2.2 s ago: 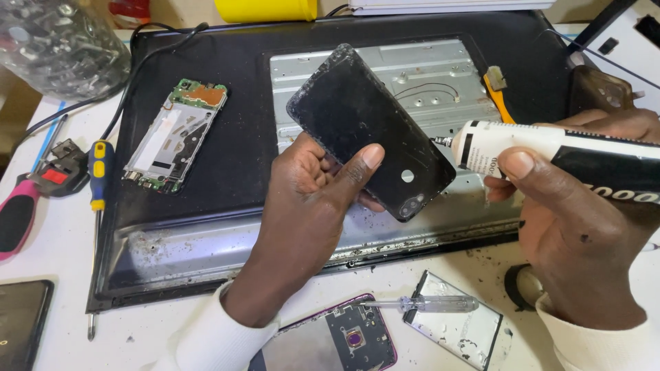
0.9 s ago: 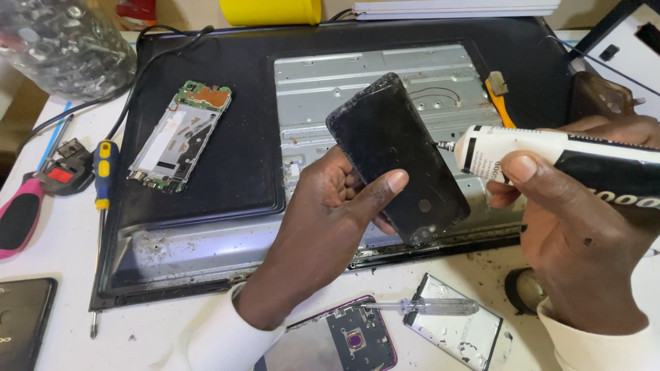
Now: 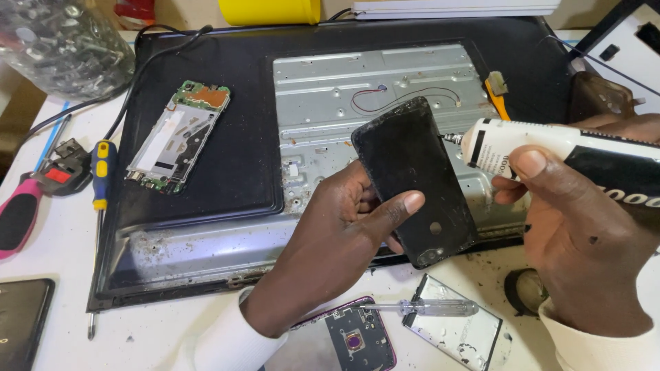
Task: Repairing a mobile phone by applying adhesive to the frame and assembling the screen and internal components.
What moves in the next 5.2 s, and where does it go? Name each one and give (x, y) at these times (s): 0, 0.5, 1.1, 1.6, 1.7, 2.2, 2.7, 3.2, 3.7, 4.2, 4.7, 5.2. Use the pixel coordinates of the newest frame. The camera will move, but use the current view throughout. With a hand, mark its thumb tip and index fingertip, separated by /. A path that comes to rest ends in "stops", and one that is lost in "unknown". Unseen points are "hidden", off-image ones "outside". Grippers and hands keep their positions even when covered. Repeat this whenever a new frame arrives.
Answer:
phone back cover, purple outside and black inside: (416, 182) (425, 195) (429, 200) (424, 194) (427, 198) (433, 208) (432, 208) (432, 211) (431, 211) (432, 207) (422, 194) (379, 151)
black and white glue tube: (567, 161) (571, 156) (571, 156) (571, 158) (572, 158) (565, 168) (561, 170) (544, 180) (544, 179) (567, 160) (580, 160) (575, 144)
left hand: (417, 194)/(424, 171) (429, 206)/(433, 197) (432, 212)/(439, 196) (429, 205)/(431, 198) (431, 208)/(435, 196) (436, 220)/(438, 207) (437, 217)/(407, 234) (437, 220)/(435, 215) (437, 219)/(427, 220) (436, 217)/(413, 231) (428, 208)/(431, 203) (346, 151)/(341, 149)
right hand: (529, 149)/(501, 147) (538, 147)/(532, 133) (543, 147)/(538, 131) (549, 151)/(533, 133) (544, 149)/(534, 130) (525, 156)/(510, 155) (519, 159)/(515, 161) (495, 172)/(487, 183) (497, 159)/(502, 194) (538, 153)/(516, 141) (549, 152)/(546, 140) (580, 146)/(569, 141)

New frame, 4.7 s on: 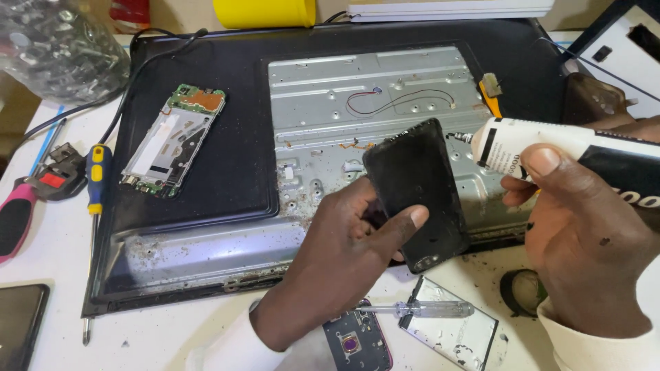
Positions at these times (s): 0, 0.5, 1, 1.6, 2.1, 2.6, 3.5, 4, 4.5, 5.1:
phone back cover, purple outside and black inside: (417, 195) (373, 152) (342, 120) (342, 118) (341, 116) (341, 117) (343, 118) (355, 124) (353, 123) (362, 130)
black and white glue tube: (572, 160) (567, 143) (504, 205) (477, 209) (488, 208) (487, 208) (493, 204) (500, 197) (501, 205) (509, 197)
left hand: (422, 209)/(425, 204) (340, 153)/(335, 151) (352, 166)/(313, 146) (353, 160)/(314, 144) (350, 159)/(309, 141) (351, 160)/(312, 139) (351, 160)/(312, 143) (362, 169)/(324, 148) (358, 168)/(316, 148) (365, 172)/(323, 152)
right hand: (541, 152)/(538, 140) (572, 146)/(562, 140) (467, 207)/(505, 174) (422, 212)/(460, 203) (436, 208)/(476, 194) (440, 208)/(482, 204) (447, 197)/(488, 193) (455, 189)/(501, 183) (454, 199)/(497, 194) (465, 185)/(511, 175)

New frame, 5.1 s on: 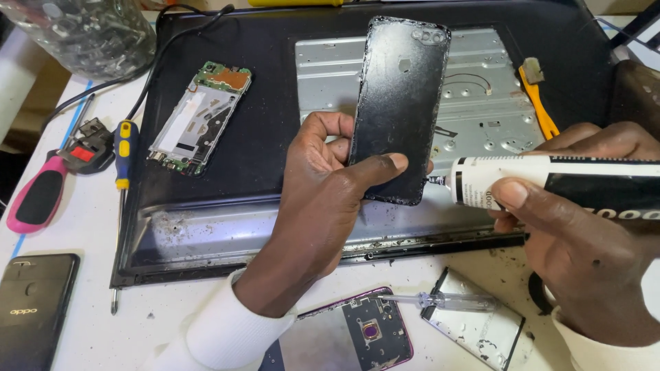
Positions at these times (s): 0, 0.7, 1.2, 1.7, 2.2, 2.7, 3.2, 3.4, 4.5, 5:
phone back cover, purple outside and black inside: (398, 111) (407, 116) (419, 124) (427, 130) (434, 137) (438, 139) (445, 142) (445, 145) (458, 157) (458, 158)
black and white glue tube: (557, 189) (575, 182) (587, 170) (599, 161) (610, 157) (622, 154) (640, 141) (645, 141) outside outside
left hand: (400, 156)/(355, 134) (406, 164)/(364, 138) (415, 170)/(372, 142) (422, 175)/(381, 147) (429, 182)/(392, 151) (431, 181)/(393, 153) (437, 189)/(399, 156) (437, 190)/(399, 157) (445, 204)/(409, 171) (443, 205)/(408, 171)
right hand: (507, 174)/(560, 165) (519, 169)/(581, 160) (541, 153)/(589, 146) (557, 150)/(544, 158) (572, 142)/(557, 140) (581, 141)/(572, 145) (608, 134)/(589, 132) (617, 136)/(608, 131) (656, 122)/outside outside

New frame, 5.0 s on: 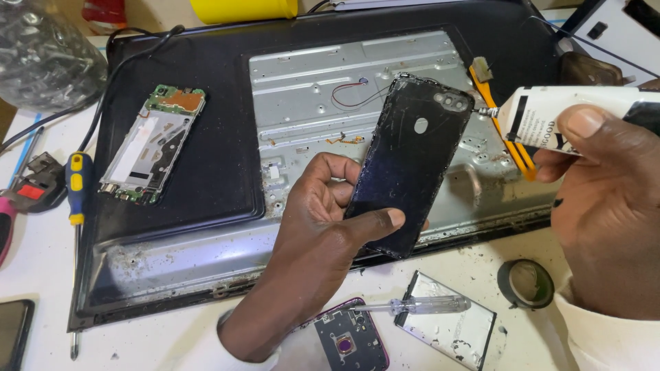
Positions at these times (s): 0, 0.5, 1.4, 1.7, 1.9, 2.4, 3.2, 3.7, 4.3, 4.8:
phone back cover, purple outside and black inside: (409, 165) (404, 160) (361, 136) (334, 129) (345, 139) (350, 141) (386, 157) (466, 110) (484, 118) (453, 121)
black and white glue tube: (603, 120) (579, 131) (584, 111) (510, 157) (512, 147) (467, 116) stops
purple-framed phone body: (318, 347) (318, 347) (318, 347) (318, 347) (318, 347) (318, 347) (318, 347) (318, 347) outside (269, 192)
left hand: (398, 213)/(364, 181) (395, 209)/(359, 176) (364, 185)/(323, 150) (346, 162)/(323, 139) (347, 160)/(319, 159) (351, 161)/(323, 154) (384, 195)/(354, 145) (306, 185)/(300, 166) outside/(293, 336) (269, 159)/(290, 144)
right hand: (589, 119)/(594, 113) (567, 128)/(578, 115) (580, 90)/(558, 105) (475, 152)/(498, 123) (474, 141)/(517, 139) (500, 109)/(525, 74) (442, 174)/(379, 155) (540, 108)/(425, 104) (558, 106)/(437, 110) (509, 129)/(423, 108)

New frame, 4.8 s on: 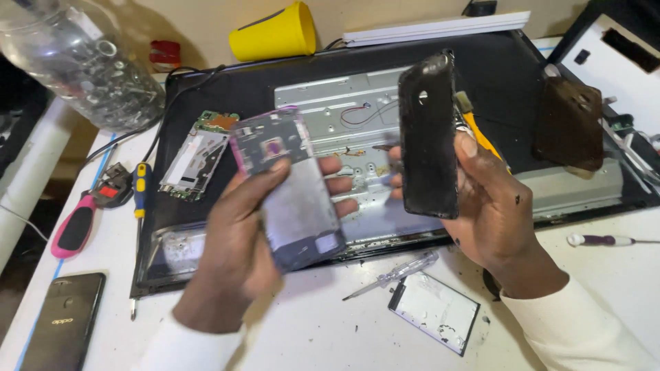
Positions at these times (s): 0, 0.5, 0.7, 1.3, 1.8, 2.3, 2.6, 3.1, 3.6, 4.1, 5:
phone back cover, purple outside and black inside: (428, 137) (352, 189) (344, 191) (340, 191) (348, 204) (394, 248) (392, 252) (389, 259) (386, 267) (382, 256) (374, 260)
purple-framed phone body: (288, 190) (341, 199) (336, 197) (335, 196) (346, 206) (390, 249) (389, 252) (386, 259) (384, 267) (379, 256) (371, 260)
orange toothbrush: (483, 139) (483, 139) (483, 139) (483, 139) (483, 139) (483, 139) (483, 139) (483, 139) (525, 116) (438, 172) (506, 157)
left hand: (288, 164)/(305, 154) (286, 163)/(354, 147) (288, 165)/(364, 153) (290, 170)/(368, 156) (341, 178)/(360, 160) (388, 212)/(405, 195) (397, 216)/(409, 206) (397, 216)/(414, 210) (397, 218)/(419, 202) (396, 213)/(408, 201) (357, 185)/(393, 206)
right hand: (464, 142)/(408, 127) (345, 220)/(353, 159) (343, 221)/(348, 163) (339, 224)/(344, 167) (368, 214)/(372, 163) (395, 191)/(394, 183) (390, 200)/(384, 186) (501, 131)/(504, 117) (533, 127)/(547, 118) (438, 184)/(441, 184) (403, 205)/(403, 200)

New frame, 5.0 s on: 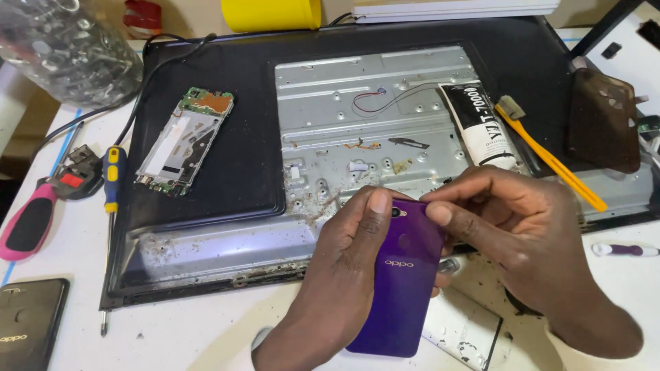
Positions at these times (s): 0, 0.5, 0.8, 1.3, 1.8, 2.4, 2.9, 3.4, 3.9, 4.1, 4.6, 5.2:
phone back cover, purple outside and black inside: (398, 276) (424, 249) (335, 176) hidden hidden hidden hidden hidden hidden hidden hidden hidden
purple-framed phone body: (396, 277) (422, 250) (334, 178) (342, 207) (343, 204) (336, 211) (347, 193) (305, 169) (310, 185) (297, 186) (185, 150) (252, 159)
flat silver phone battery: (458, 326) (458, 326) (458, 326) (458, 326) (458, 326) (458, 326) (458, 326) (458, 326) (451, 350) outside (272, 189) hidden
left hand: (387, 191)/(421, 213) (412, 208)/(443, 217) (304, 158)/(344, 137) (306, 151)/(381, 138) (319, 155)/(378, 142) (324, 162)/(353, 151) (354, 175)/(374, 155) (318, 155)/(330, 131) (311, 153)/(311, 132) (303, 150)/(295, 136) (147, 110)/(182, 94) (294, 178)/(230, 122)
right hand: (431, 212)/(429, 206) (472, 172)/(465, 172) (380, 243)/(385, 231) (373, 269)/(382, 241) (396, 243)/(399, 240) (370, 270)/(374, 247) (358, 283)/(366, 229) (488, 218)/(497, 212) (435, 354)/(448, 293) (458, 352)/(455, 304) (302, 175)/(305, 129) (338, 172)/(348, 166)

